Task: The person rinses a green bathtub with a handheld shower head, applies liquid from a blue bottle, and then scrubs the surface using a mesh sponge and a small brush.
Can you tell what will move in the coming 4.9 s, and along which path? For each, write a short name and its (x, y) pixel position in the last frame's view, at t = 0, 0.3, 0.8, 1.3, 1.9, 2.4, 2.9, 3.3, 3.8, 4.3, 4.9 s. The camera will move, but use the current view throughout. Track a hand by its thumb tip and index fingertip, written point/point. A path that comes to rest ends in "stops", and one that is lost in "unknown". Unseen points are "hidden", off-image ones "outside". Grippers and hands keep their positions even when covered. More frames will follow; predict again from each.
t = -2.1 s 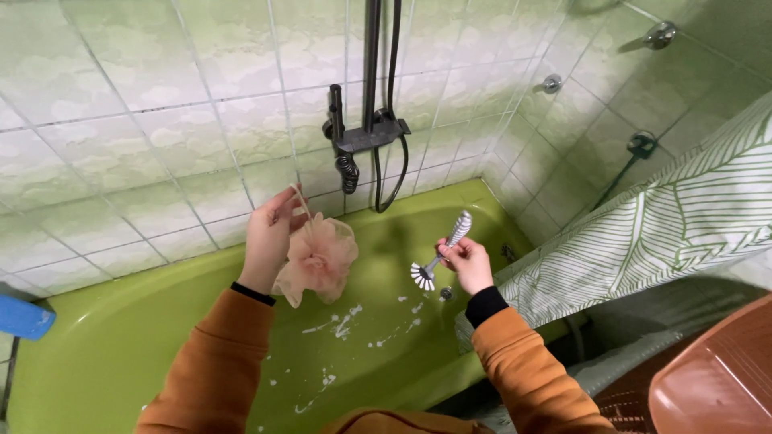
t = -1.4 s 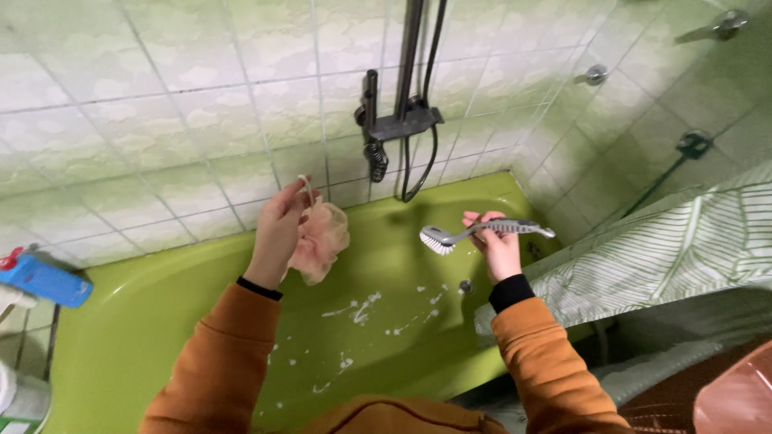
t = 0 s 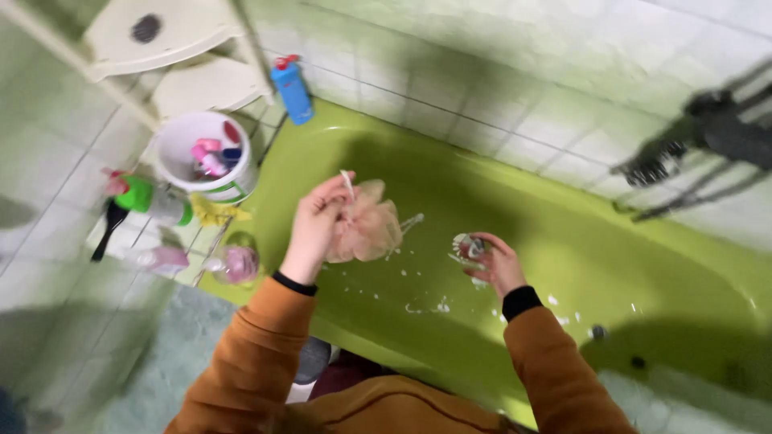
pink mesh bath sponge: (363, 224) (329, 269) (47, 425) outside (8, 297) (27, 305) outside outside outside outside outside
small grey and white scrub brush: (472, 250) (420, 233) (264, 225) (221, 225) (206, 233) stops
left hand: (339, 205)/(350, 177) (299, 236)/(307, 218) (36, 363)/(52, 332) outside (20, 304)/(29, 291) (23, 328)/(31, 316) outside outside outside outside outside
right hand: (476, 251)/(474, 235) (422, 232)/(422, 228) (296, 235)/(289, 225) (257, 235)/(245, 220) (246, 235)/(229, 229) (251, 222)/(237, 212) (97, 344)/(76, 336) outside outside outside outside

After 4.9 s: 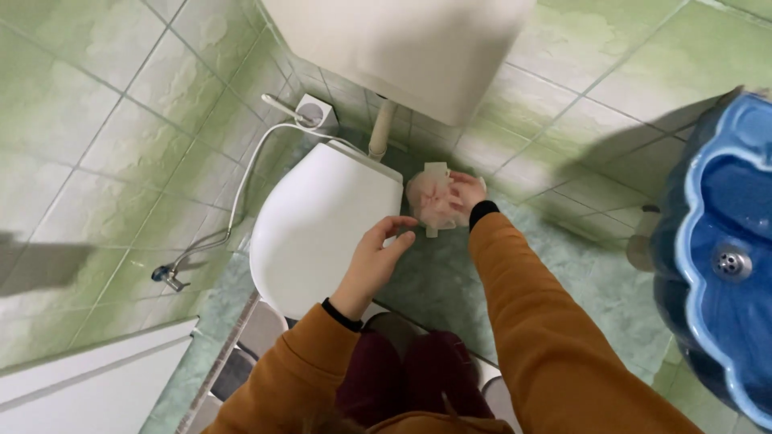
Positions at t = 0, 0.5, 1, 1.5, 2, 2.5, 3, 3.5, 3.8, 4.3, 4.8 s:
left hand: (414, 233)/(418, 220) (398, 243)/(408, 230) (656, 423)/(682, 410) unknown
right hand: (451, 184)/(449, 175) (460, 206)/(467, 199) outside/(706, 419) outside unknown

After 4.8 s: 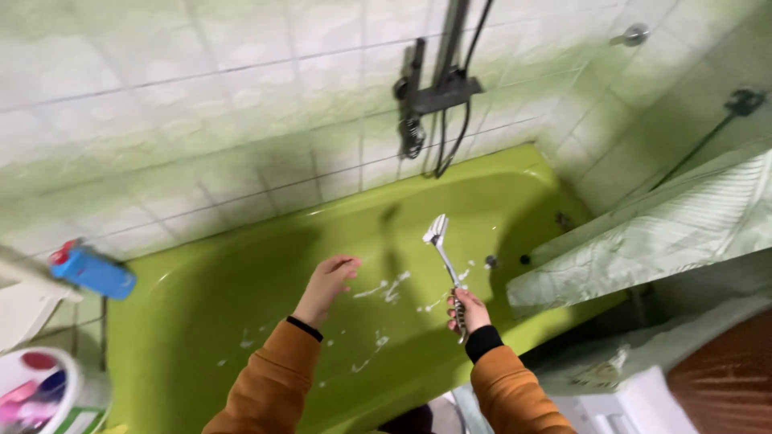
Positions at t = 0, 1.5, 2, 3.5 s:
small grey and white scrub brush: (449, 270) (457, 179) hidden (470, 189)
left hand: (357, 263)/(356, 261) (429, 110)/(430, 119) (428, 112)/(426, 123) (420, 137)/(422, 132)
right hand: (456, 290)/(451, 292) (445, 199)/(442, 200) (442, 183)/(433, 192) (467, 214)/(464, 215)

